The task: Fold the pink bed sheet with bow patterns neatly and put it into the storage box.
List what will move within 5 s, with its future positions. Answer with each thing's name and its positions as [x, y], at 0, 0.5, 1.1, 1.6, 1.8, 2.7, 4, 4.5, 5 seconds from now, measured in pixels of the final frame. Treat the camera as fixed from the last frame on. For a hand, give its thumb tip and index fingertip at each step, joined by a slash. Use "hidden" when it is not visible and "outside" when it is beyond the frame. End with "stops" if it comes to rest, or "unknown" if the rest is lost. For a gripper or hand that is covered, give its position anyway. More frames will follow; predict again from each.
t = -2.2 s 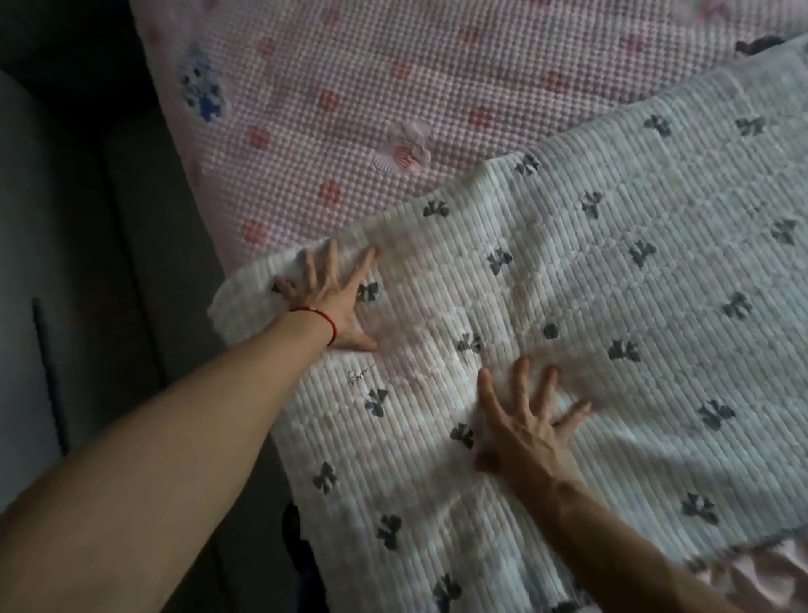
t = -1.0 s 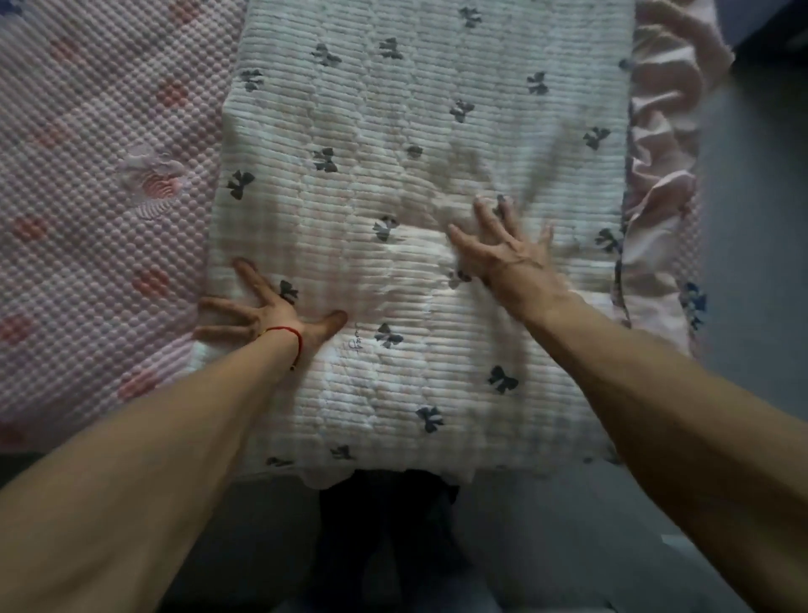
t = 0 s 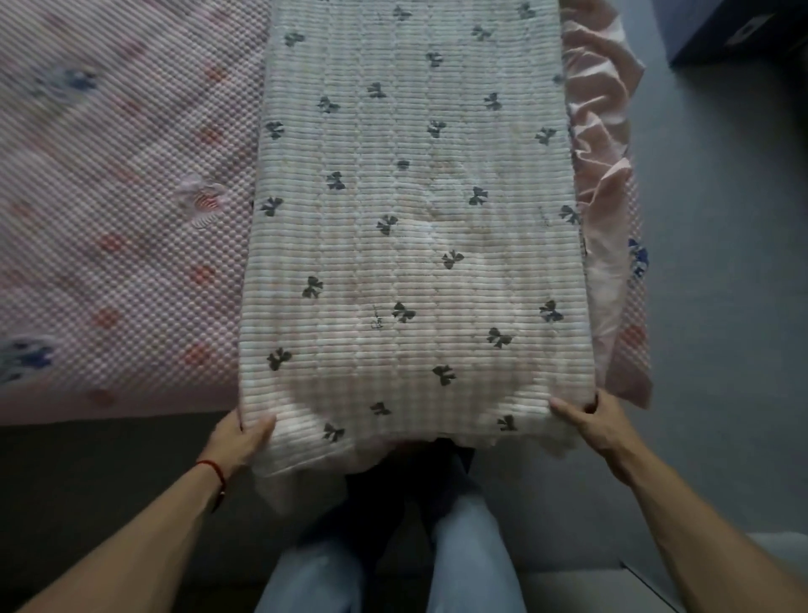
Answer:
pink ruffled bed sheet with bow pattern: [414, 202] [412, 195] [390, 144] [431, 89] [436, 87] [422, 136] [419, 168] [413, 85] [417, 21]
left hand: [278, 418]/[273, 410] [233, 420]/[243, 429] [196, 459]/[216, 452] [187, 284]/[166, 273] [226, 220]/[212, 204] [346, 228]/[345, 193] [324, 316]/[311, 262] [248, 238]/[246, 226] [267, 96]/[260, 112]
right hand: [549, 403]/[555, 390] [582, 447]/[589, 440] [633, 460]/[650, 466] [614, 267]/[633, 267] [573, 187]/[581, 200] [481, 214]/[478, 173] [471, 305]/[473, 235] [545, 223]/[551, 222] [522, 67]/[552, 56]

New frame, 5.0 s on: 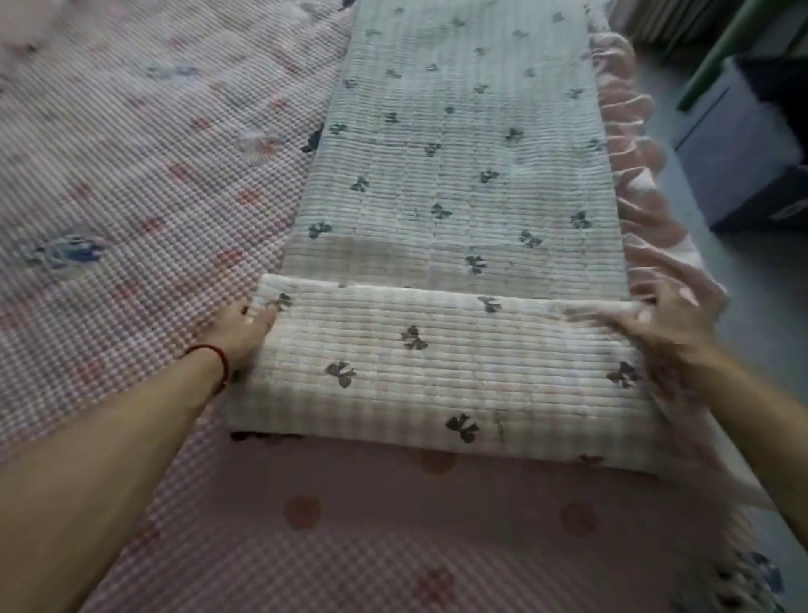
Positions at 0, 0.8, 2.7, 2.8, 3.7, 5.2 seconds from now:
pink ruffled bed sheet with bow pattern: [461, 246] [454, 255] [475, 240] [480, 229] [448, 236] [515, 118]
left hand: [275, 304]/[266, 313] [354, 312]/[346, 275] [445, 306]/[402, 285] [444, 308]/[400, 286] [432, 307]/[386, 291] [508, 184]/[447, 229]
right hand: [589, 312]/[624, 295] [538, 334]/[550, 294] unknown

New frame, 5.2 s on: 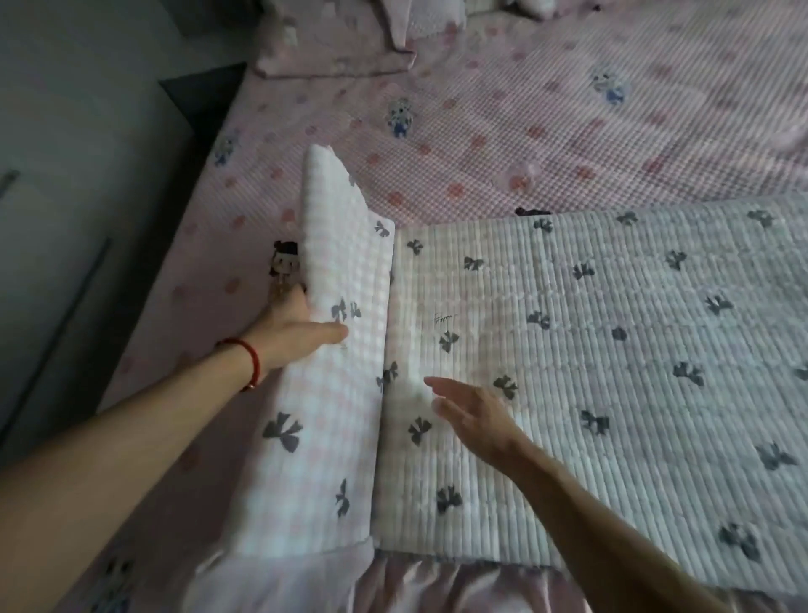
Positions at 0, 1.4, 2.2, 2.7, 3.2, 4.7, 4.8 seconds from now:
pink ruffled bed sheet with bow pattern: [530, 373] [598, 315] [559, 317] [612, 381] [675, 417] outside outside
left hand: [352, 329]/[329, 294] [476, 278]/[464, 244] [479, 248]/[468, 215] [493, 459]/[488, 409] [472, 436]/[442, 416] [701, 246]/[696, 212] [693, 243]/[686, 207]
right hand: [431, 396]/[424, 378] [484, 297]/[519, 265] [485, 254]/[508, 220] [522, 465]/[543, 407] [559, 486]/[570, 427] [745, 308]/[756, 264] [718, 282]/[733, 246]

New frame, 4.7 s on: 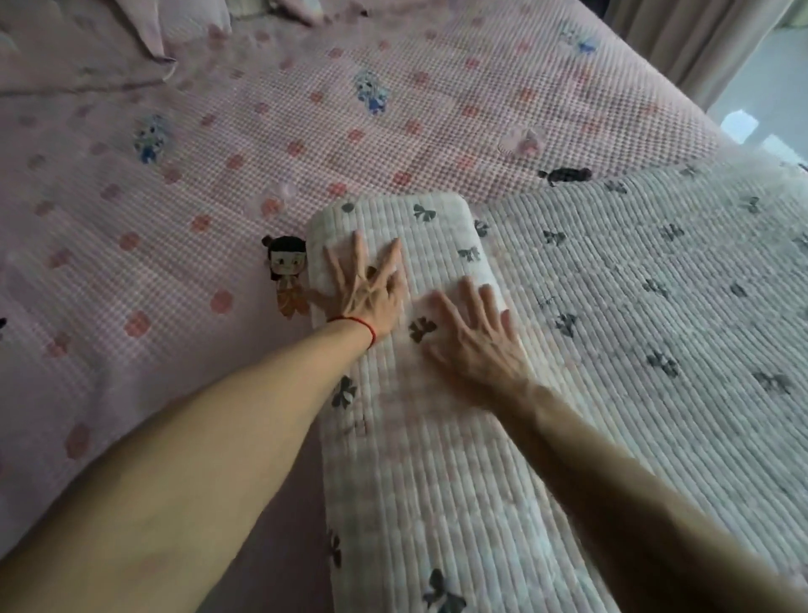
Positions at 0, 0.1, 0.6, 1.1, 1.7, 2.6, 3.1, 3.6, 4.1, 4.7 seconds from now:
pink ruffled bed sheet with bow pattern: [543, 367] [528, 342] [503, 324] [517, 355] [602, 379] [798, 325] [746, 303] [704, 293] [744, 329] outside
left hand: [400, 272]/[395, 236] [404, 266]/[395, 230] [408, 275]/[394, 236] [398, 290]/[395, 254] [428, 349]/[351, 349] [778, 353]/[784, 303] [650, 270]/[635, 227] [639, 269]/[623, 224] [608, 289]/[529, 284] outside
right hand: [424, 337]/[436, 287] [419, 306]/[437, 265] [424, 304]/[445, 264] [426, 310]/[442, 265] [526, 398]/[519, 350] outside [678, 282]/[687, 239] [660, 283]/[658, 246] [681, 287]/[679, 242] outside

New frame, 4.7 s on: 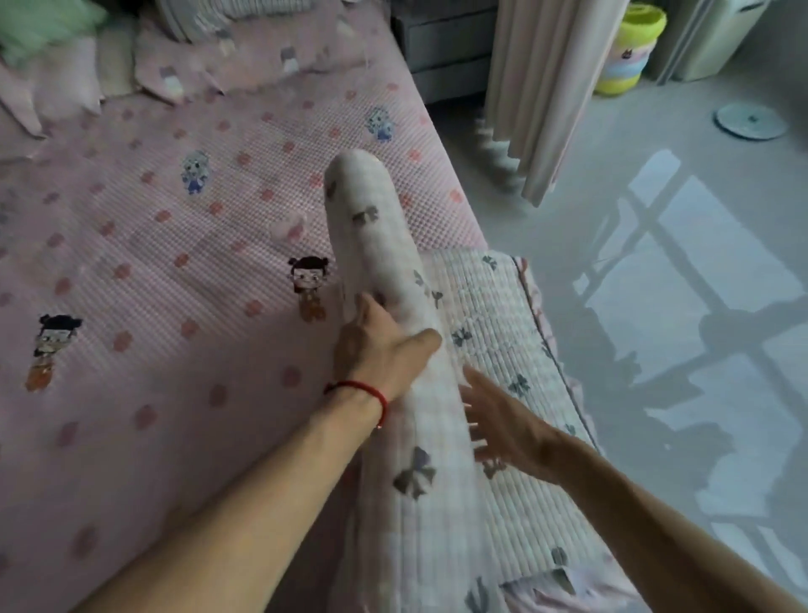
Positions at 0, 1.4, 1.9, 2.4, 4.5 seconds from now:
pink ruffled bed sheet with bow pattern: [436, 404] [292, 453] [286, 464] [283, 455] [210, 591]
left hand: [441, 332]/[377, 293] [218, 432]/[178, 427] [207, 436]/[157, 454] [234, 491]/[157, 488] outside/[171, 582]
right hand: [465, 366]/[426, 394] [346, 480]/[372, 466] [346, 478]/[372, 469] [287, 497]/[322, 436] [264, 545]/[212, 463]

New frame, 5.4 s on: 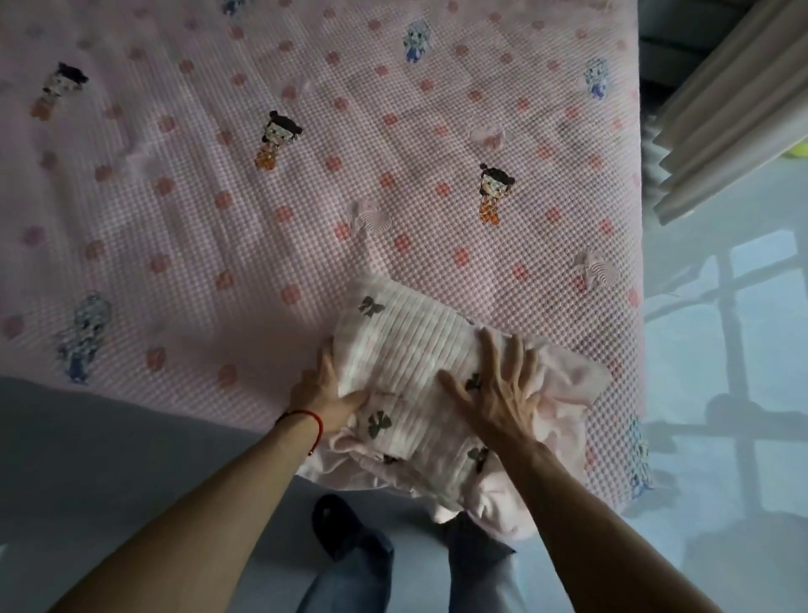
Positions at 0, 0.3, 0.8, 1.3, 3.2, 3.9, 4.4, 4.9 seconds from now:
pink ruffled bed sheet with bow pattern: [429, 398] [433, 386] [436, 378] [463, 395] outside outside outside outside
left hand: [377, 387]/[329, 334] [382, 393]/[346, 350] [401, 394]/[362, 358] [432, 422]/[399, 410] outside outside outside outside
right hand: [442, 372]/[487, 327] [449, 375]/[487, 332] [458, 367]/[488, 328] [507, 352]/[519, 353] outside outside outside outside

